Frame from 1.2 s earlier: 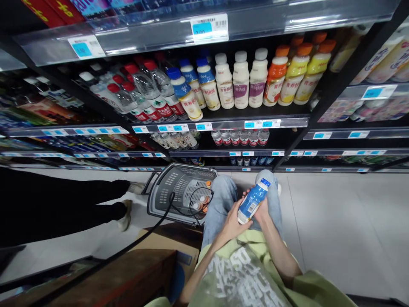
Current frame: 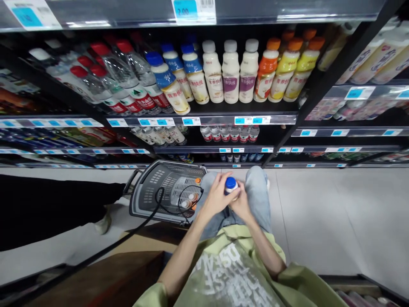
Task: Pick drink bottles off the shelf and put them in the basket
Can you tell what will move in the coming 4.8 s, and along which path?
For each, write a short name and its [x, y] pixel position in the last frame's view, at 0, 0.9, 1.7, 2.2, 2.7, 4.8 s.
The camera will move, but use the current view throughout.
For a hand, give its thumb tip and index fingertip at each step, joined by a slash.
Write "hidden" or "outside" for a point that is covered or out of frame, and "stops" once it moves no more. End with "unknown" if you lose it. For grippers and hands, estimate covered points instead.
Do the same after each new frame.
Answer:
blue-capped cream milk drink bottle: [231, 187] [181, 168] [191, 190] stops
blue-capped cream milk drink bottle: [169, 84] [169, 84] [169, 84] [169, 84] [169, 84] [240, 223]
left hand: [234, 188]/[231, 176] [185, 161]/[175, 159] [193, 186]/[190, 186] unknown
right hand: [224, 195]/[233, 182] [266, 183]/[266, 177] [271, 182]/[272, 178] [268, 179]/[269, 175] [265, 178]/[265, 174] [243, 203]/[238, 198]

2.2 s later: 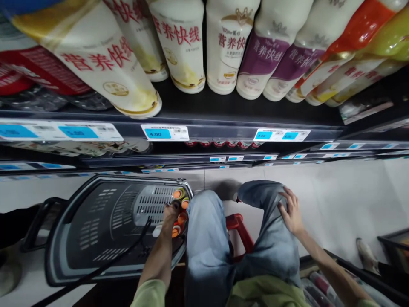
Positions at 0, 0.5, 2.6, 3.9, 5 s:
blue-capped cream milk drink bottle: [89, 55] [89, 55] [253, 251] [259, 235] [253, 234]
right hand: [280, 203]/[278, 195] [276, 201]/[274, 193] [264, 259]/[248, 238] [278, 224]/[259, 225] [282, 221]/[268, 224]

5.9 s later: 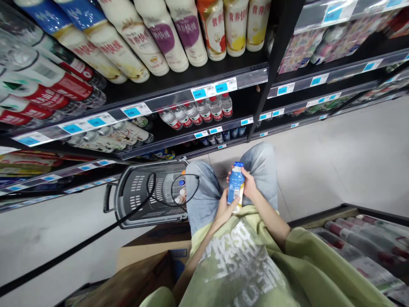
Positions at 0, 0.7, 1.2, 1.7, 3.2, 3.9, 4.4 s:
blue-capped cream milk drink bottle: [236, 186] [237, 189] [234, 191] [235, 190] [235, 197] [236, 202] [231, 204]
left hand: [241, 197]/[235, 187] [234, 193]/[237, 189] [228, 190]/[243, 196] [233, 190]/[236, 188] [235, 209]/[243, 202] [225, 193]/[221, 190] [235, 182]/[228, 183]
right hand: [239, 167]/[233, 168] [243, 163]/[233, 167] [241, 165]/[231, 167] [238, 164]/[231, 171] [242, 163]/[225, 173] [234, 182]/[228, 181] [230, 195]/[225, 189]

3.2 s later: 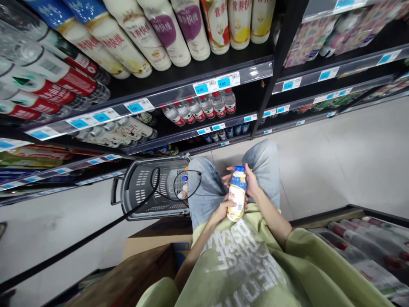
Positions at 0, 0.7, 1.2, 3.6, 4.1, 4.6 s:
blue-capped cream milk drink bottle: [236, 194] [234, 201] [228, 205] [170, 197] [167, 198] hidden
left hand: [236, 206]/[244, 200] [226, 190]/[223, 187] [236, 179]/[229, 181] [173, 198]/[174, 198] [171, 198]/[170, 197] [167, 179]/[164, 181]
right hand: [244, 161]/[227, 170] [235, 179]/[229, 178] [231, 192]/[227, 186] unknown

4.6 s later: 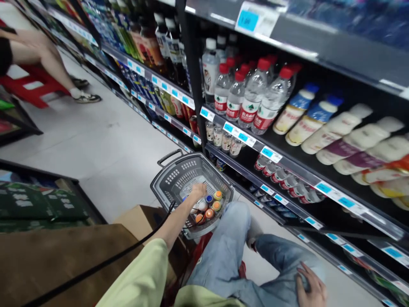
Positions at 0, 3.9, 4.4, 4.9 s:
blue-capped cream milk drink bottle: [312, 122] [264, 249] [263, 247] [265, 246]
left hand: [212, 191]/[208, 189] [270, 294]/[270, 254] [268, 297]/[273, 254] [265, 288]/[270, 252]

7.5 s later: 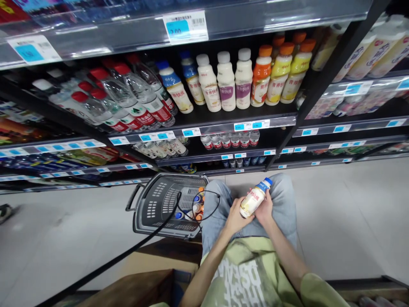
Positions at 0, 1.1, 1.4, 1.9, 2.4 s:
blue-capped cream milk drink bottle: [254, 199] [249, 208] [245, 211] [242, 211] [205, 175]
left hand: [251, 217]/[246, 198] [241, 202]/[242, 203] [249, 199]/[244, 194] [247, 195]/[240, 193] [206, 167]/[202, 167]
right hand: [267, 187]/[256, 188] [248, 197]/[248, 194] [239, 206]/[241, 198] [236, 212]/[240, 198] [280, 184]/[281, 184]

